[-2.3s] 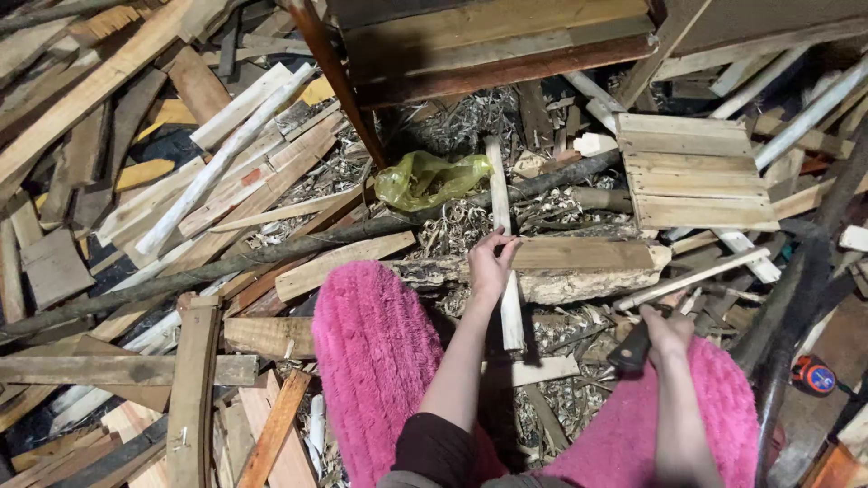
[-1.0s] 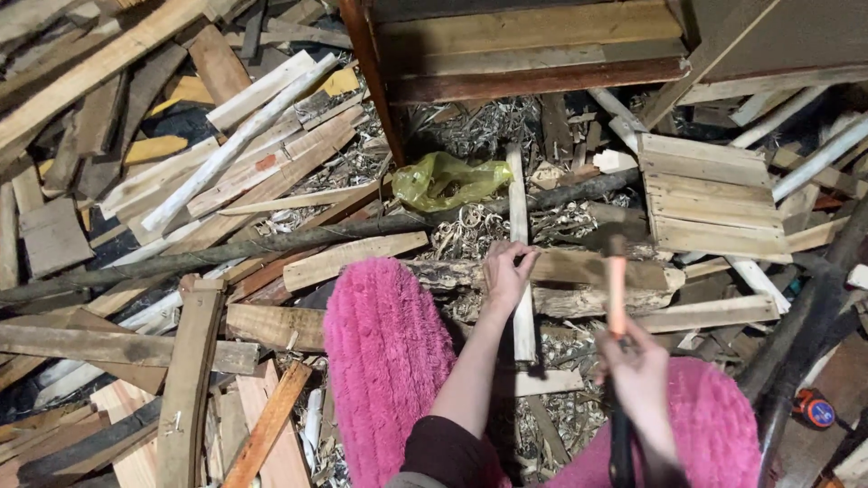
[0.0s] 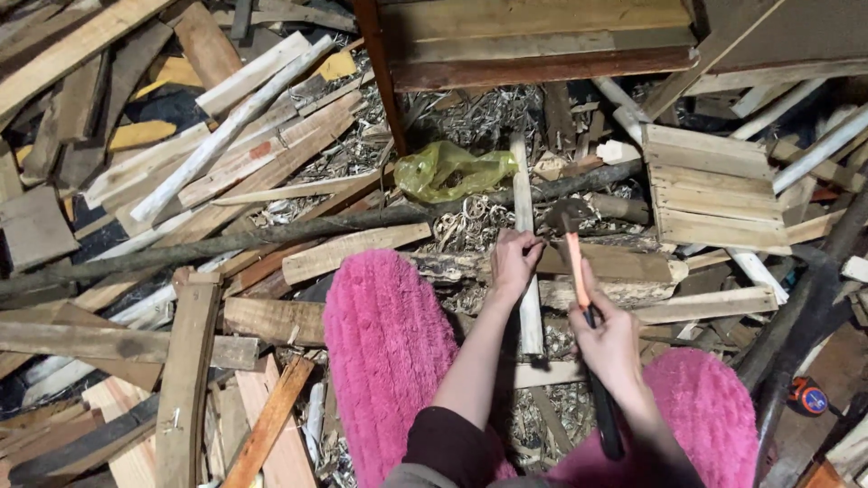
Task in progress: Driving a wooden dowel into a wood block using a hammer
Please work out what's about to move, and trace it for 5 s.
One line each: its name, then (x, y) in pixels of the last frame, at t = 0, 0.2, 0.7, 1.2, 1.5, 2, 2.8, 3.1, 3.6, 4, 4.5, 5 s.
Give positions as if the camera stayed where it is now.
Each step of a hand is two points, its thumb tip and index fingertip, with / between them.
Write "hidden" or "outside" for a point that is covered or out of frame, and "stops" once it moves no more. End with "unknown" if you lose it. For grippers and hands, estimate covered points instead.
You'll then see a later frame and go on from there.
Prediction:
claw hammer with orange and black handle: (589, 319) (587, 316) (591, 316) (580, 314) (583, 315) (605, 339) (603, 346) (609, 344) (588, 325) (602, 331) stops
left hand: (539, 248)/(534, 250) (538, 248)/(534, 249) (537, 247)/(535, 245) (537, 246)/(532, 245) (537, 244)/(532, 242) (503, 251)/(497, 242) (525, 250)/(532, 283) (528, 255)/(533, 286) (531, 260)/(538, 289) (533, 257)/(539, 286) (535, 248)/(533, 232) (538, 239)/(532, 236)
right hand: (578, 310)/(582, 275) (579, 314)/(580, 280) (581, 315)/(583, 279) (565, 313)/(568, 289) (573, 316)/(574, 282) (598, 325)/(615, 288) (591, 331)/(602, 291) (584, 323)/(599, 310) (572, 308)/(575, 265) (578, 311)/(587, 299) (580, 313)/(590, 294) (584, 312)/(593, 291)

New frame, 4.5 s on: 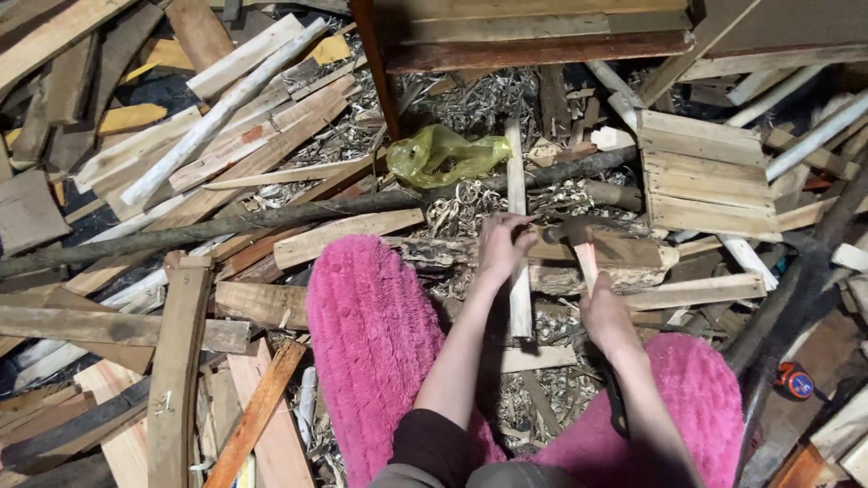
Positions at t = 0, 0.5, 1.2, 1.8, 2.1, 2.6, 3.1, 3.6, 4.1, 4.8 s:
claw hammer with orange and black handle: (602, 314) (601, 317) (597, 321) (597, 320) (597, 321) (592, 326) (591, 317) (586, 309) (588, 312) (597, 317)
left hand: (534, 237)/(533, 221) (537, 228)/(531, 226) (520, 218)/(514, 215) (530, 224)/(526, 217) (530, 227)/(528, 221) (536, 233)/(533, 226) (538, 236)/(536, 230) (537, 238)/(537, 232) (538, 236)/(537, 230) (524, 242)/(526, 270)
right hand: (578, 302)/(588, 284) (582, 300)/(591, 280) (582, 299)/(592, 284) (581, 302)/(586, 291) (583, 303)/(588, 291) (574, 313)/(586, 288) (577, 294)/(582, 239) (569, 283)/(558, 229) (569, 293)/(556, 239) (575, 290)/(580, 237)

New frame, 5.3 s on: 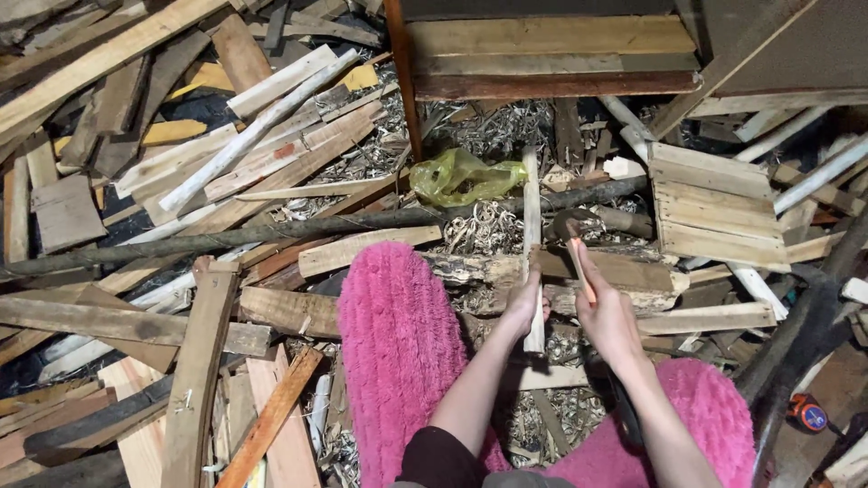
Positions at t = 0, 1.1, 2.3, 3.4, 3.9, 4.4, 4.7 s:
claw hammer with orange and black handle: (602, 321) (593, 325) (623, 304) (609, 313) (633, 296) (623, 298) (605, 317)
right hand: (577, 297)/(575, 246) (582, 298)/(583, 264) (596, 278)/(599, 231) (579, 292)/(575, 253) (595, 269)/(588, 233) (601, 268)/(603, 229) (584, 289)/(581, 257)

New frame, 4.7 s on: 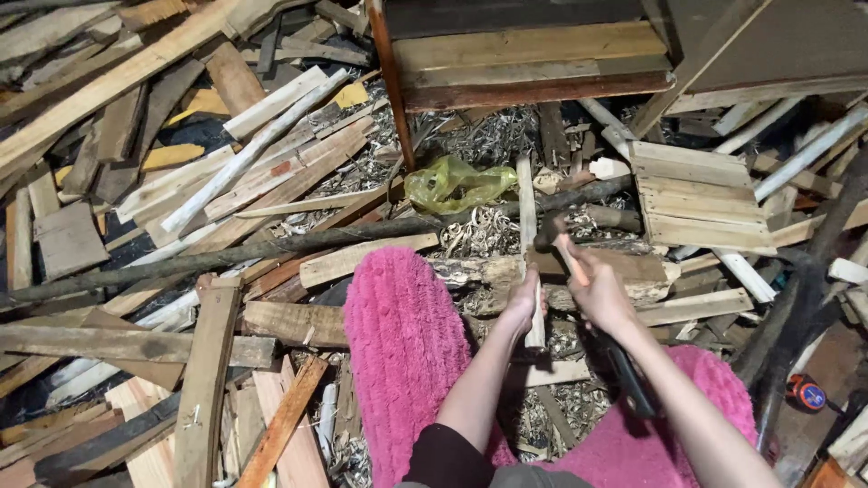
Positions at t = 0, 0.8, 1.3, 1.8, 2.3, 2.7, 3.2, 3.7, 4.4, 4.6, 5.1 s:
claw hammer with orange and black handle: (597, 309) (612, 288) (605, 296) (597, 302) (599, 314) (583, 322) (583, 330) (648, 352) hidden hidden hidden
white wooden dowel: (529, 251) (525, 251) (528, 248) (529, 248) (527, 250) (522, 253) (515, 250) (514, 244) (567, 229) (587, 215) (592, 204)
short flat brown plank: (595, 264) (595, 264) (595, 264) (595, 264) (595, 264) (595, 264) (595, 264) (589, 252) (665, 277) (678, 284) (678, 289)
left hand: (534, 264)/(542, 288) (543, 304)/(533, 309) (548, 303)/(536, 310) (541, 303)/(527, 309) (540, 302)/(527, 309) (527, 302)/(515, 310) (520, 301)/(508, 306) (531, 296)/(524, 296) (553, 313)/(550, 310) (560, 313)/(558, 304) (571, 312)/(570, 303)
right hand: (574, 283)/(570, 252) (591, 254)/(589, 229) (579, 261)/(580, 232) (572, 277)/(571, 252) (580, 287)/(581, 263) (560, 295)/(555, 264) (560, 302)/(559, 267) (639, 333)/(674, 315) (622, 296)/(622, 222) (624, 289)/(617, 237) (634, 288)/(626, 236)

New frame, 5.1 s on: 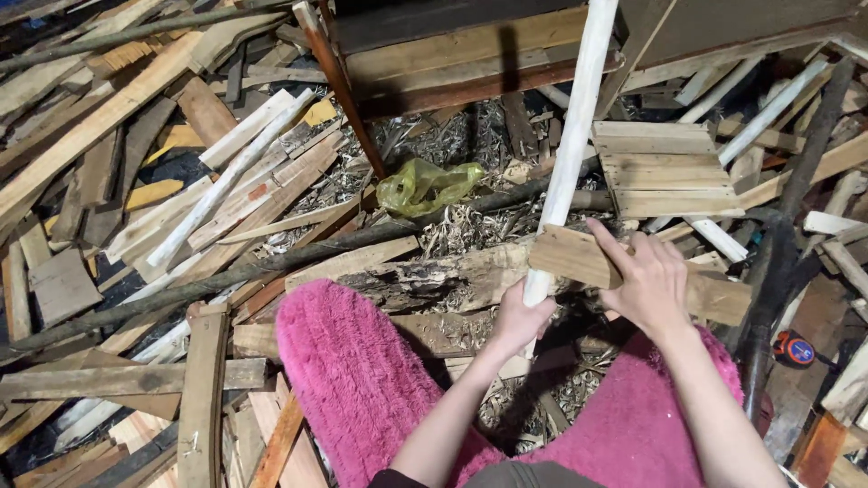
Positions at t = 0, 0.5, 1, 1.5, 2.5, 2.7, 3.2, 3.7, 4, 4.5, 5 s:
white wooden dowel: (560, 197) (551, 193) (541, 204) (524, 225) (513, 258) (513, 261) (507, 257) (502, 240) stops
short flat brown plank: (639, 274) (643, 260) (640, 269) (613, 279) (589, 274) (586, 275) (574, 259) (568, 241) stops
left hand: (549, 305)/(548, 296) (551, 298)/(548, 291) (505, 257)/(542, 255) (526, 265)/(522, 257) (515, 262)/(516, 269) (506, 260)/(518, 269) (498, 261)/(516, 274) (485, 274)/(488, 277) (447, 200)/(446, 196) (401, 193)/(411, 184) (421, 200)/(405, 199)
right hand: (608, 275)/(593, 225) (612, 257)/(586, 217) (610, 269)/(583, 231) (609, 287)/(620, 228) (534, 334)/(534, 323) (524, 335)/(526, 325) (530, 326)/(526, 312) (551, 297)/(530, 297) (575, 292)/(561, 287) (579, 308)/(578, 287) (580, 314)/(577, 288)

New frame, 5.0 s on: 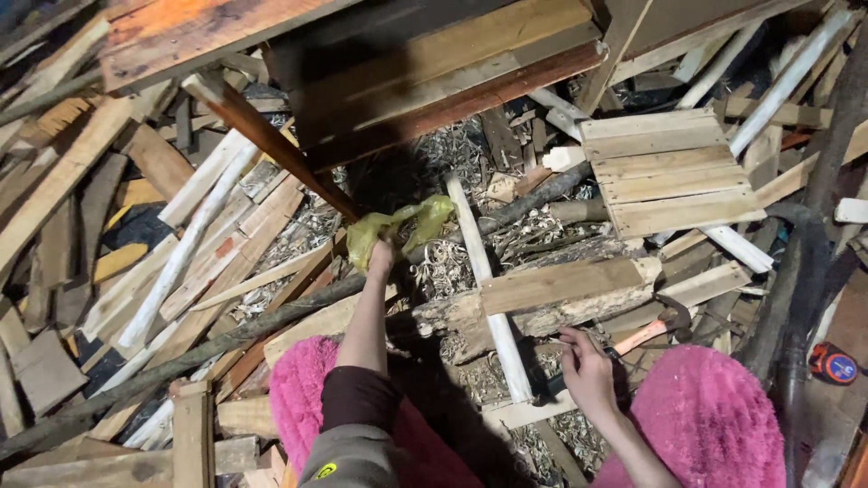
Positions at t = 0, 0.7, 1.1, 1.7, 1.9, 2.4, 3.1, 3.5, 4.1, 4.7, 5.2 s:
claw hammer with orange and black handle: (618, 348) (618, 348) (618, 348) (594, 343) (600, 338) (632, 348) (607, 365) (565, 376) (555, 375) (556, 374) (542, 388)
left hand: (392, 229)/(376, 229) (451, 272)/(443, 254) (470, 284)/(463, 278) (474, 286)/(472, 281) (472, 289)/(470, 283) (470, 284)/(472, 278) (476, 290)/(472, 280) (475, 288)/(473, 277) (472, 284)/(469, 276) (476, 281)/(472, 276) (478, 288)/(476, 281)
right hand: (569, 356)/(563, 326) (544, 346)/(536, 332) (540, 354)/(529, 342) (582, 336)/(623, 337) (594, 329)/(617, 337) (639, 315)/(640, 327) (607, 327)/(601, 321) (556, 341)/(547, 336) (545, 345)/(534, 338) (546, 344)/(536, 338) (523, 355)/(524, 312)

